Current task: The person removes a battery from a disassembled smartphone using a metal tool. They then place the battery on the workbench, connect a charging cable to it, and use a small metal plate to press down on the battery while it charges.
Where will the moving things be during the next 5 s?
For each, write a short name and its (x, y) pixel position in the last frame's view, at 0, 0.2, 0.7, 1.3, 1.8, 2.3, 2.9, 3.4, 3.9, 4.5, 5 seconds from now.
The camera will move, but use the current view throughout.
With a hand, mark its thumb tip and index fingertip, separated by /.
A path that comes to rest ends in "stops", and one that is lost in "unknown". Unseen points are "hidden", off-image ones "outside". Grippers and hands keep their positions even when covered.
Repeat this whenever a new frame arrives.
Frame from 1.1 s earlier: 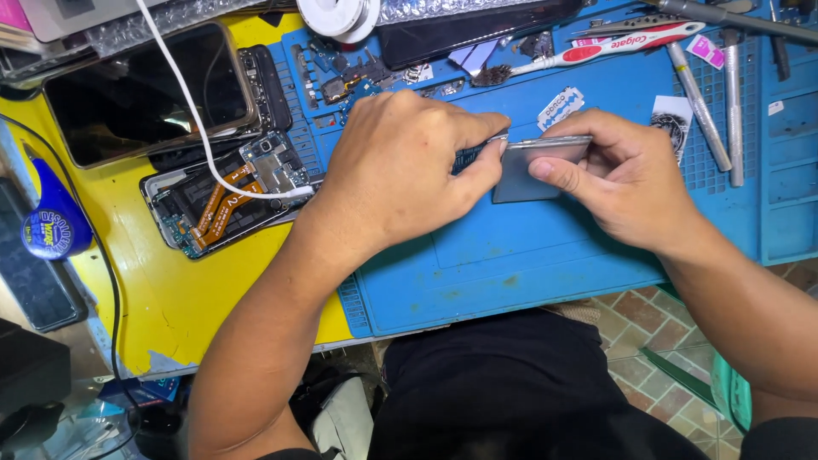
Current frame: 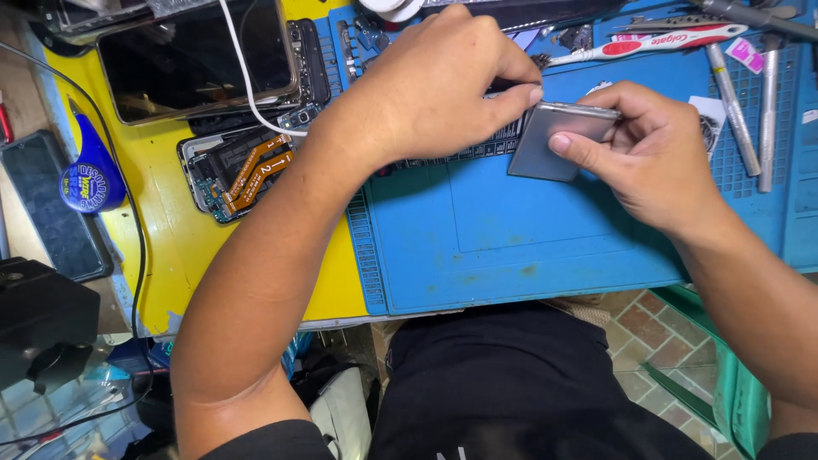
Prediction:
silver phone battery: (557, 142) (558, 135) (550, 142) (569, 140) (624, 93) (602, 98) (570, 115) (544, 123) (539, 116) (528, 115) (519, 105)
black battery charging board with LED display: (454, 143) (452, 130) (440, 142) (444, 147) (485, 134) (475, 133) (478, 135) (481, 137) (488, 138) (490, 136) (476, 121)
left hand: (531, 90)/(519, 109) (506, 94)/(522, 73) (493, 113)/(514, 94) (495, 117)/(510, 96) (528, 89)/(544, 41) (521, 89)/(541, 37) (529, 89)/(553, 55) (519, 90)/(550, 48) (520, 79)/(554, 48) (515, 72)/(550, 37) (361, 23)/outside
right hand: (557, 142)/(571, 119) (564, 129)/(576, 104) (555, 137)/(561, 102) (582, 157)/(604, 77) (643, 92)/(704, 55) (644, 80)/(680, 28) (604, 107)/(622, 73) (573, 144)/(589, 103) (568, 142)/(606, 70) (576, 132)/(607, 100) (564, 127)/(599, 98)

